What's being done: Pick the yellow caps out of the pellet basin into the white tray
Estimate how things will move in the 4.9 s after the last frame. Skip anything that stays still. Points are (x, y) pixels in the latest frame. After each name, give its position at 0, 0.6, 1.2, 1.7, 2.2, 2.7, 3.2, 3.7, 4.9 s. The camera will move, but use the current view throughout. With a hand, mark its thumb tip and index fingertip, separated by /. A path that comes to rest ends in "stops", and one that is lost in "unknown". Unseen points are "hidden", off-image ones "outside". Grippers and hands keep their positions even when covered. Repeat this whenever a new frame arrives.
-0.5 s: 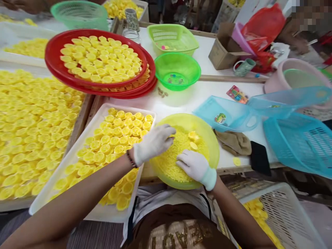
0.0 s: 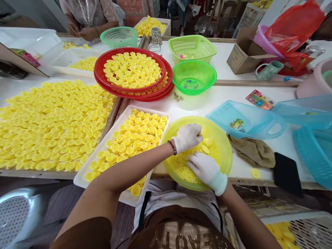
yellow plastic cap: (193, 141) (179, 146) (185, 147) (187, 148) (189, 152) (182, 151) (162, 138) (110, 111) hidden
left hand: (198, 135)/(198, 136) (180, 142)/(179, 140) (189, 143)/(187, 148) (187, 143)/(186, 145) (187, 150)/(184, 144) (185, 155)/(184, 150) (161, 141)/(164, 137) (117, 114)/(114, 110) (133, 121)/(135, 122)
right hand: (188, 162)/(189, 163) (184, 169)/(184, 167) (199, 151)/(193, 148) (199, 150)/(191, 148) (187, 155)/(186, 147) (186, 156)/(186, 149) (183, 163)/(181, 154) (191, 170)/(188, 163) (191, 169)/(188, 164)

